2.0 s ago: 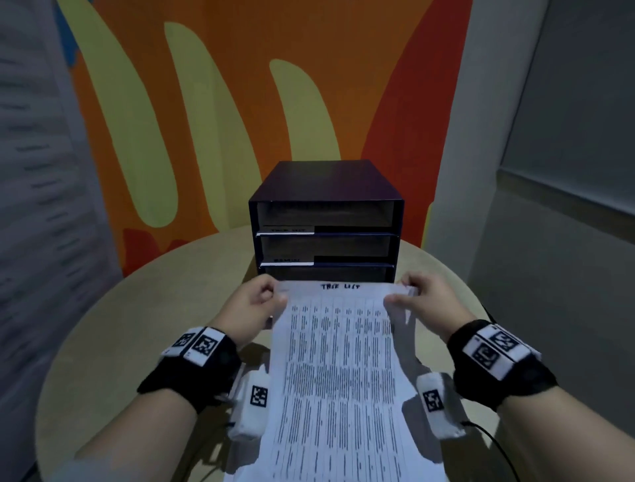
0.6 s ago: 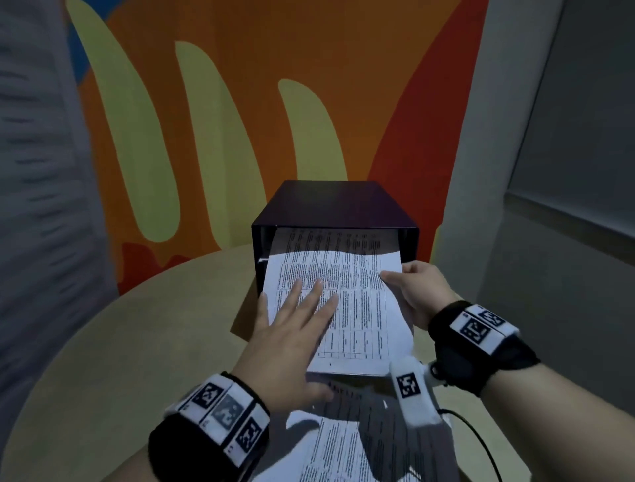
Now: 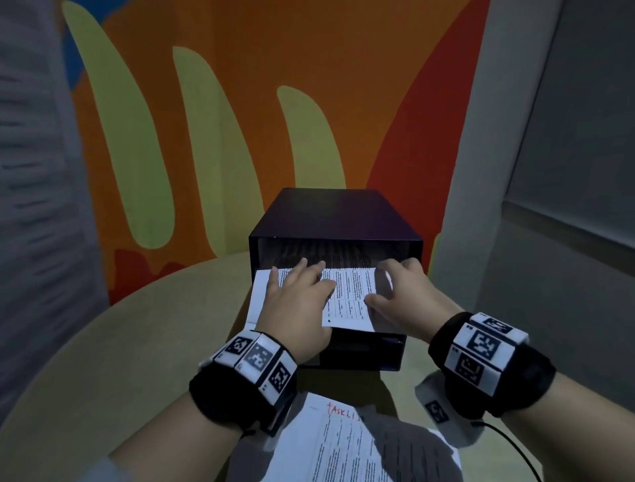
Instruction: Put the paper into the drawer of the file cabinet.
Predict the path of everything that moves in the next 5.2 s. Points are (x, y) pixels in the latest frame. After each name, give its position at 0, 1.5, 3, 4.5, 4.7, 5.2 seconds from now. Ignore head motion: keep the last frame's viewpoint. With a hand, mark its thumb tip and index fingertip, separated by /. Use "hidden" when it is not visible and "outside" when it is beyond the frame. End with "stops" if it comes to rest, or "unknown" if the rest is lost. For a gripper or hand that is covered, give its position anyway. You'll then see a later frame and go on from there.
printed papers with red "TASKLIST" heading: (352, 452) (352, 452) (352, 452) (338, 476) (343, 467) (351, 396)
left hand: (326, 321)/(337, 279) (321, 262)/(307, 279) (332, 292)/(334, 278) (277, 383)/(263, 399) (279, 374)/(272, 389) (288, 348)/(296, 337)
right hand: (367, 293)/(378, 274) (362, 264)/(364, 269) (357, 286)/(355, 270) (399, 418)/(414, 418) (404, 402)/(413, 405) (416, 352)/(403, 337)

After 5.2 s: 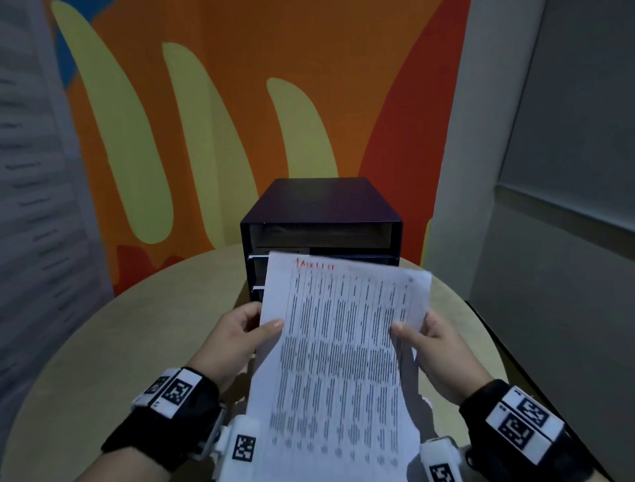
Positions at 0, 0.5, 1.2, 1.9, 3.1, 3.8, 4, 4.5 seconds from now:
printed papers with red "TASKLIST" heading: (339, 366) (340, 315) (337, 321) (335, 337) (319, 252) hidden hidden hidden
left hand: (279, 323)/(286, 313) (300, 321)/(295, 295) (302, 345)/(297, 330) (282, 340)/(270, 320) (295, 261)/(310, 233) (329, 280)/(320, 246) (344, 278)/(319, 253) (310, 245)/(298, 262)
right hand: (395, 322)/(384, 310) (394, 298)/(388, 274) (385, 342)/(374, 326) (398, 336)/(382, 327) (340, 267)/(329, 253) (359, 257)/(345, 252) (350, 249)/(345, 247) (340, 244)/(348, 254)

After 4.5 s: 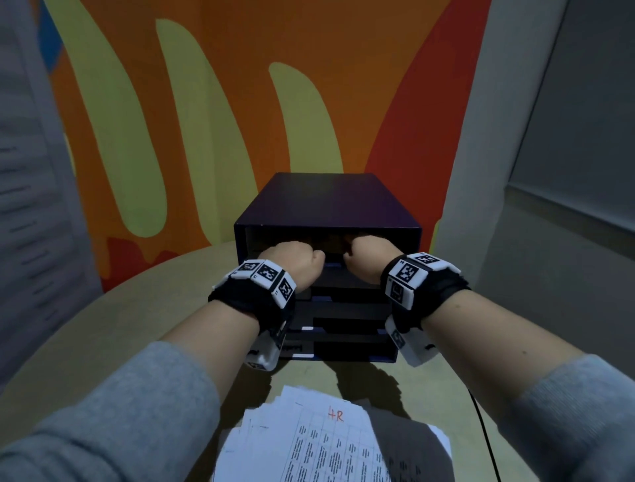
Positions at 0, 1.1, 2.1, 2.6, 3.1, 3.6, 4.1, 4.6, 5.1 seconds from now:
printed papers with red "HR" heading: (337, 452) (337, 452) (337, 452) outside outside (331, 473) (329, 479) (333, 418) (329, 363)
left hand: (314, 250)/(299, 270) (312, 247)/(297, 272) (300, 299)/(300, 269) (302, 447)/(299, 396) (298, 395)/(298, 385) (260, 348)/(263, 363) (269, 410)/(280, 395) (265, 392)/(256, 358) (267, 331)/(263, 313)
right hand: (347, 251)/(356, 262) (345, 248)/(351, 263) (387, 290)/(382, 264) (402, 459)/(399, 417) (401, 455)/(396, 417) (407, 372)/(413, 383) (389, 413)/(391, 406) (392, 394)/(386, 387) (374, 376)/(373, 358)

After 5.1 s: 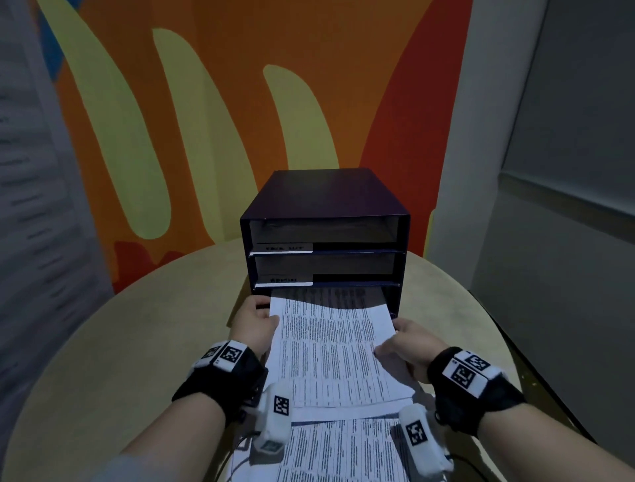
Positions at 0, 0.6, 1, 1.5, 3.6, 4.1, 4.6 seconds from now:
printed papers with red "HR" heading: (332, 343) (341, 328) (333, 319) (331, 307) hidden hidden hidden
left hand: (274, 316)/(270, 300) (331, 384)/(324, 310) (323, 339)/(319, 308) (309, 309)/(315, 309) (322, 308)/(318, 315) unknown
right hand: (373, 352)/(372, 337) (373, 314)/(389, 313) (359, 323)/(358, 304) (353, 345)/(346, 339) (347, 305)/(356, 314) (355, 302)/(357, 307) (357, 304)/(359, 304)

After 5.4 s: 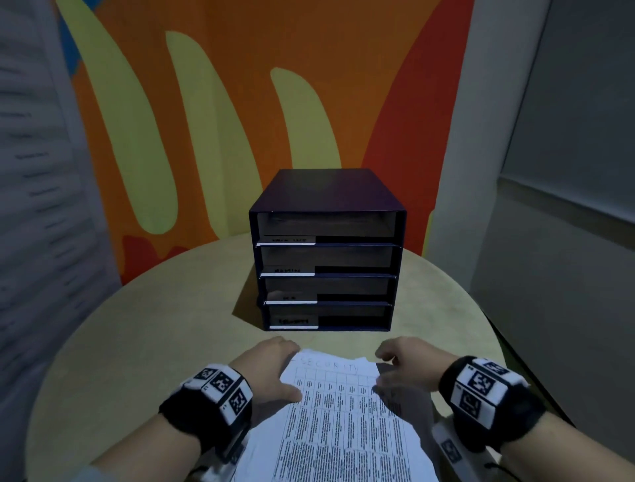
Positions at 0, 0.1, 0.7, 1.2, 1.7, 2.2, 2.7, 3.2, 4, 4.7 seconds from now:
printed papers with faint "SECURITY" heading: (339, 432) (338, 432) (337, 421) (331, 412) (332, 389) (330, 370) (329, 348) (340, 332) (331, 333) (319, 333)
left hand: (307, 390)/(303, 344) (306, 391)/(303, 346) (277, 338)/(272, 347) (271, 343)/(269, 345) (276, 365)/(285, 352) (271, 362)/(284, 341) (275, 342)/(287, 328) (313, 359)/(312, 329) (300, 324)/(311, 329) (306, 336)/(300, 321)
right hand: (376, 380)/(377, 356) (375, 396)/(375, 367) (388, 347)/(386, 338) (379, 380)/(376, 367) (378, 364)/(389, 356) (372, 345)/(377, 343) (379, 334)/(383, 328) (374, 337)/(371, 329) (358, 342)/(355, 346) (350, 343)/(347, 340)

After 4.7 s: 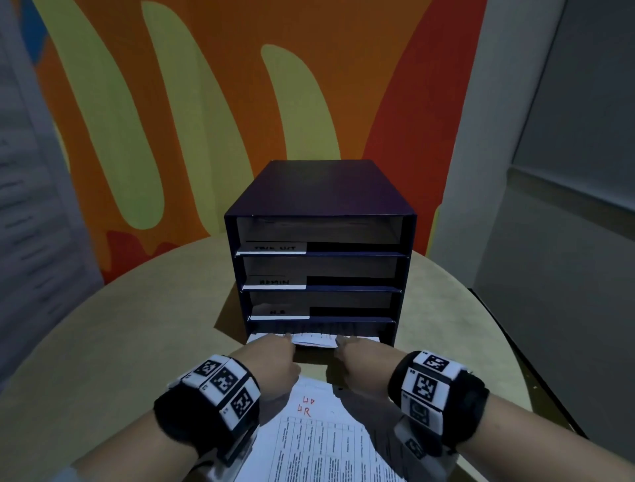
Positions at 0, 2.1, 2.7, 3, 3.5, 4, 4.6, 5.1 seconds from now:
printed papers with red "HR" heading: (322, 447) (322, 447) (322, 447) outside (323, 477) (323, 444) (315, 431) (322, 411)
left hand: (296, 359)/(290, 338) (318, 330)/(297, 341) (291, 457)/(275, 404) (288, 475)/(278, 400) (262, 412)/(261, 420) (245, 365)/(243, 369) (250, 385)/(259, 365) (248, 397)/(253, 379)
right hand: (347, 367)/(344, 362) (360, 346)/(367, 347) (393, 413)/(407, 406) outside/(393, 430) (381, 473)/(391, 416) (385, 382)/(387, 368) (377, 404)/(360, 385) (381, 398)/(376, 391)

